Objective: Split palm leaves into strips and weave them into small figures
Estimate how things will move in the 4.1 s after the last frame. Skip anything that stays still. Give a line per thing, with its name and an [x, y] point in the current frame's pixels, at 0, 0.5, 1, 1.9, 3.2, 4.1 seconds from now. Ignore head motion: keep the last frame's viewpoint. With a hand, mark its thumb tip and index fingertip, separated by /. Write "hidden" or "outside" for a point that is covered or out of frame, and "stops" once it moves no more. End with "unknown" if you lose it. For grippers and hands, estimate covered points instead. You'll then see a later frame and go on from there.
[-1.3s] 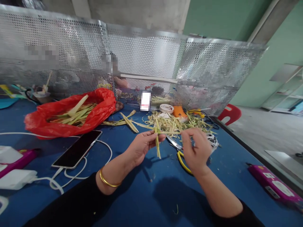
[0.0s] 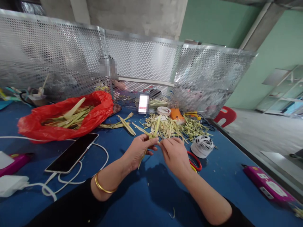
partly woven palm leaf figure: [152, 138] [152, 138] [158, 146] [161, 154] [159, 147] [153, 136]
left hand: [159, 139]/[157, 139] [156, 139]/[153, 139] [160, 139]/[160, 149] [165, 144]/[166, 156] [162, 139]/[163, 151] [155, 134]/[158, 137]
right hand: [162, 143]/[162, 150] [159, 148]/[161, 157] [164, 139]/[163, 142] [173, 131]/[174, 126] [166, 135]/[164, 142] [169, 134]/[168, 136]

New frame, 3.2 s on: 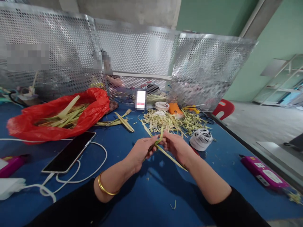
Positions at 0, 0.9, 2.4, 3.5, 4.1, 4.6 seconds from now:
partly woven palm leaf figure: [157, 143] [151, 132] [152, 136] [159, 149] [156, 140] [162, 147]
left hand: [159, 135]/[161, 147] [152, 130]/[156, 133] [159, 136]/[157, 139] [165, 153]/[157, 162] [158, 134]/[159, 143] [165, 146]/[166, 150]
right hand: [163, 131]/[162, 138] [167, 129]/[166, 131] [157, 144]/[161, 155] [159, 142]/[162, 147] [163, 131]/[162, 140] [162, 135]/[162, 140]

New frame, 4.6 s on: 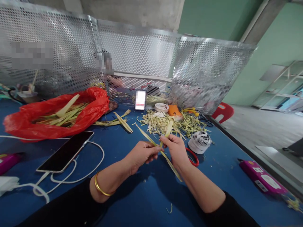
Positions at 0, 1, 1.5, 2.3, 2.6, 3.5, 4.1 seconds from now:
partly woven palm leaf figure: [160, 148] [151, 136] [149, 135] [151, 138] [155, 141] [154, 141] [155, 148]
left hand: [163, 148]/[164, 152] [154, 139]/[153, 133] [148, 138]/[147, 139] [153, 137]/[155, 135] [156, 143]/[158, 143] [158, 141]/[157, 142] [161, 148]/[160, 151]
right hand: [161, 136]/[161, 141] [149, 149]/[153, 157] [160, 138]/[156, 138] [159, 139]/[158, 143] [164, 139]/[160, 142] [158, 140]/[155, 141] [158, 138]/[158, 144]

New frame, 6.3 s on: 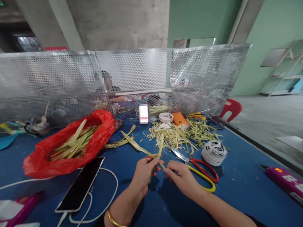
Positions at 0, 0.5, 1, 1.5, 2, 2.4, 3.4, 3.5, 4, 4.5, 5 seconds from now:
partly woven palm leaf figure: [158, 158] [166, 167] [174, 181] [170, 175] [164, 165] [162, 165] [168, 167] [168, 166] [161, 163] [168, 169] [168, 166]
left hand: [161, 158]/[161, 157] [170, 166]/[171, 170] [178, 180]/[177, 185] [176, 171]/[176, 185] [169, 167]/[172, 168] [169, 165]/[169, 164] [171, 166]/[173, 165] [173, 168]/[173, 165] [164, 163]/[163, 160] [176, 177]/[179, 175] [178, 172]/[175, 166]
right hand: [164, 169]/[169, 180] [170, 157]/[169, 162] [180, 149]/[180, 143] [172, 172]/[170, 174] [171, 168]/[169, 173] [169, 172]/[165, 173] [170, 162]/[174, 166] [169, 162]/[174, 166] [170, 173]/[165, 172] [172, 164]/[174, 168] [172, 163]/[177, 169]

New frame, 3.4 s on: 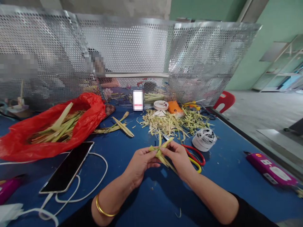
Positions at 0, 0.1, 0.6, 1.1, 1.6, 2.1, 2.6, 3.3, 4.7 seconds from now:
partly woven palm leaf figure: [158, 152] [158, 151] [152, 149] [158, 154] [158, 152] [151, 147] [156, 152] stops
left hand: [161, 151]/[163, 151] [162, 153]/[163, 151] [154, 148]/[154, 145] [165, 161]/[168, 159] [167, 157]/[165, 152] [155, 147]/[154, 146] [160, 153]/[159, 150] [160, 154]/[157, 152] [160, 153]/[158, 152]
right hand: [160, 148]/[164, 152] [159, 147]/[164, 152] [159, 158]/[155, 157] [162, 150]/[164, 153] [162, 149]/[166, 154] [166, 152]/[159, 148] [166, 148]/[164, 151] [165, 145]/[165, 147] [166, 152]/[167, 154]

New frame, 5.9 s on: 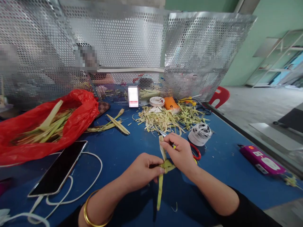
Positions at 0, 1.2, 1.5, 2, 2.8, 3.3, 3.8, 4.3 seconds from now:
partly woven palm leaf figure: [164, 166] [155, 153] [155, 152] [148, 145] [150, 145] [152, 146] [150, 147] [146, 146]
left hand: [166, 172]/[161, 181] [161, 153]/[161, 157] [162, 154]/[162, 157] [154, 144]/[154, 147] [154, 144]/[153, 143] [158, 150]/[156, 146] [155, 148]/[154, 144] [155, 147]/[153, 144]
right hand: [163, 142]/[167, 150] [158, 141]/[160, 148] [160, 138]/[160, 144] [145, 157]/[146, 164] [148, 158]/[148, 170] [148, 155]/[148, 166] [147, 159]/[149, 172] [154, 152]/[157, 159]

